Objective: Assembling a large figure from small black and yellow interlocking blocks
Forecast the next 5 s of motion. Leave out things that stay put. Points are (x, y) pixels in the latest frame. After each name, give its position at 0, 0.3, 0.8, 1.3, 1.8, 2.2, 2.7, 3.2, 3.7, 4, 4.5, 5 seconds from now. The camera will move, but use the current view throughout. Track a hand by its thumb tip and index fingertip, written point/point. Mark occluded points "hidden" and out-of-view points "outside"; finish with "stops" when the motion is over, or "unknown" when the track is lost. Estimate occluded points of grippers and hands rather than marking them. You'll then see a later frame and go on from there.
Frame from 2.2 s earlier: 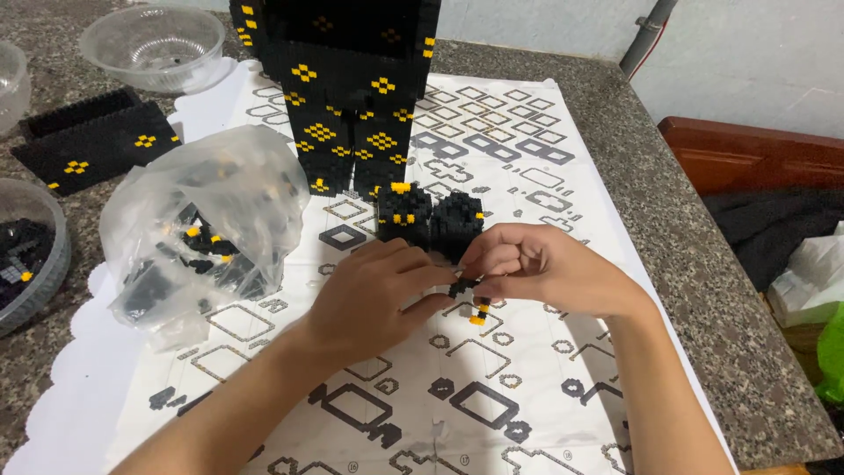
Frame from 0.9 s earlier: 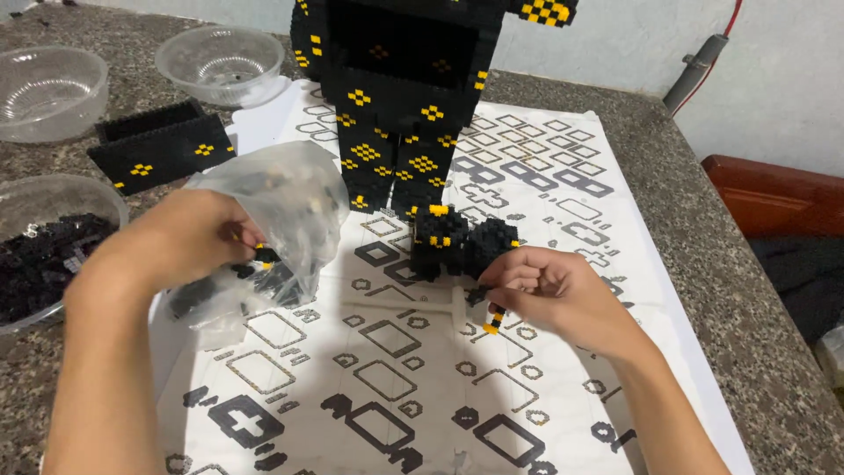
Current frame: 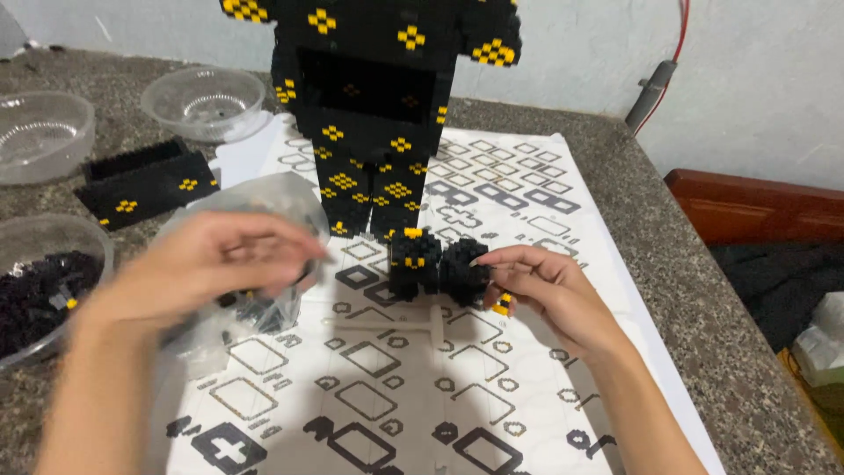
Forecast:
small curved black and yellow block assembly: (498, 293) (508, 276) (477, 283) (479, 296) (484, 300) (491, 291) (478, 305) (473, 308) stops
tiny black block: hidden hidden (418, 269) (439, 290) (450, 340) (449, 352) (451, 315) stops
left hand: (297, 281)/(324, 262) (385, 266)/(403, 255) (410, 268)/(418, 259) (434, 296)/(440, 285) (452, 328)/(463, 318) (456, 339)/(468, 332) (445, 314)/(451, 303) stops
right hand: (499, 274)/(479, 263) (506, 265)/(486, 251) (486, 278)/(467, 259) (483, 300)/(471, 274) (475, 306)/(464, 283) (484, 293)/(473, 272) (471, 307)/(458, 287) (471, 313)/(457, 294) (466, 313)/(453, 293) stops

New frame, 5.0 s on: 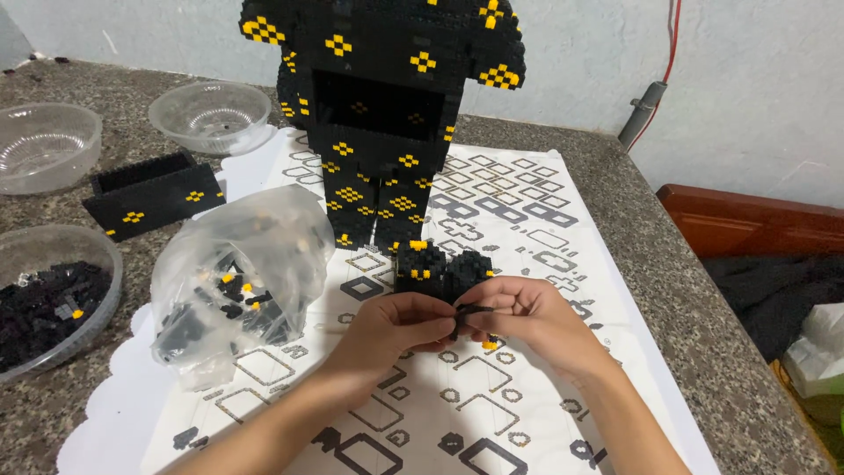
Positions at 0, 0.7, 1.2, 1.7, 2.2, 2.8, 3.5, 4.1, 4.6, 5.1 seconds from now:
small curved black and yellow block assembly: (476, 318) (474, 319) (474, 318) (475, 322) (481, 345) (466, 351) (462, 355) (458, 360) (460, 358) (468, 366)
small white plastic hammer: hidden hidden hidden hidden (417, 331) (433, 329) (438, 328) (448, 332) (450, 329) (455, 347)
left hand: (449, 326)/(453, 313) (453, 328)/(452, 320) (453, 325)/(452, 314) (455, 328)/(451, 316) (426, 337)/(427, 324) (440, 326)/(454, 328) (453, 330)/(447, 344) (464, 331)/(457, 350) (463, 333)/(467, 347) (467, 343)/(470, 350)
right hand: (470, 321)/(456, 305) (464, 323)/(453, 309) (470, 323)/(460, 308) (472, 325)/(461, 315) (483, 338)/(480, 333) (480, 376)/(476, 342) (479, 382)/(476, 351) (473, 386)/(473, 353) (472, 386)/(483, 349) (470, 386)/(487, 355)

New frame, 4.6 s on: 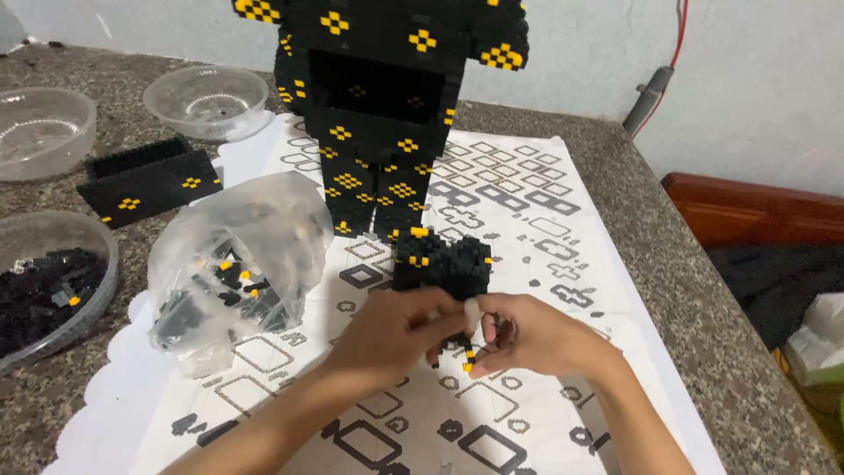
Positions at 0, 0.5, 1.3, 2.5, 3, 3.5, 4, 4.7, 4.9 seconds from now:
small white plastic hammer: (448, 318) (453, 336) (434, 320) (376, 328) (357, 324) stops
left hand: (461, 322)/(465, 336) (465, 332)/(468, 339) (443, 312)/(449, 316) (404, 332)/(410, 324) (266, 449)/(325, 411) unknown
right hand: (469, 375)/(481, 339) (468, 375)/(486, 344) (466, 373)/(466, 335) (467, 372)/(461, 329) (466, 371)/(455, 325) (469, 373)/(461, 329) (466, 377)/(462, 335) stops

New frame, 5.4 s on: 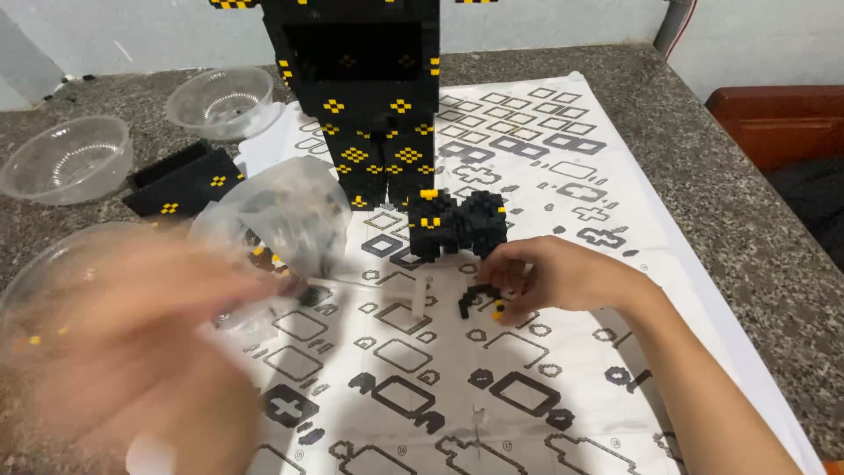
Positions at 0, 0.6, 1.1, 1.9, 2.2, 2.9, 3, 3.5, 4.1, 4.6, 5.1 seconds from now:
small curved black and yellow block assembly: (483, 298) (482, 294) (483, 294) (483, 293) (481, 295) (482, 297) (482, 296) (476, 297) (490, 234) (526, 170) (516, 179)
small white plastic hammer: (378, 290) (402, 288) (434, 271) (446, 267) (423, 271) (320, 308) (281, 314) stops
left hand: (374, 275)/(390, 271) (425, 284)/(429, 279) (447, 278)/(461, 279) (464, 274)/(481, 263) (453, 274)/(465, 269) (350, 289)/(353, 292) (344, 284)/(349, 289) (421, 243)/(429, 243) (367, 199)/(376, 194) (360, 197)/(369, 193) (371, 203)/(381, 198)
right hand: (501, 324)/(487, 291) (498, 320)/(492, 285) (494, 319)/(501, 288) (494, 320)/(495, 285) (493, 321)/(490, 285) (497, 318)/(493, 286) (497, 320)/(493, 287) (489, 317)/(486, 287) (506, 241)/(489, 203) (540, 191)/(536, 149) (532, 197)/(530, 168)

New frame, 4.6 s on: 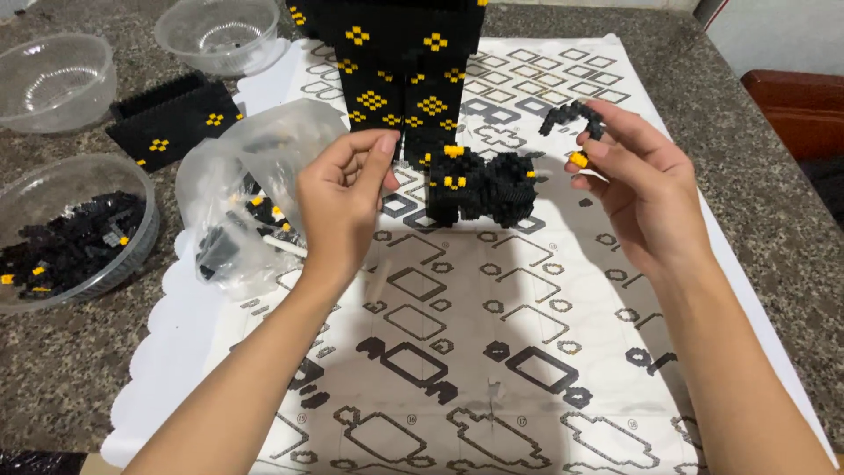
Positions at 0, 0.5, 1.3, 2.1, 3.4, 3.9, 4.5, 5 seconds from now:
small curved black and yellow block assembly: (576, 125) (562, 136) (560, 152) (555, 158) (559, 156) (552, 160) (553, 168) (549, 171)
left hand: (390, 139)/(399, 137) (401, 147)/(411, 144) (409, 151)/(418, 154) (252, 214)/(275, 199) (305, 192)/(315, 180) (304, 191)/(322, 179) (292, 187)/(329, 190) (254, 196)/(286, 189)
right hand: (591, 150)/(589, 103) (580, 157)/(579, 125) (580, 157)/(571, 140) (574, 159)/(566, 142) (580, 158)/(570, 141) (571, 163)/(568, 146) (565, 168)/(559, 155) (561, 172)/(552, 157)

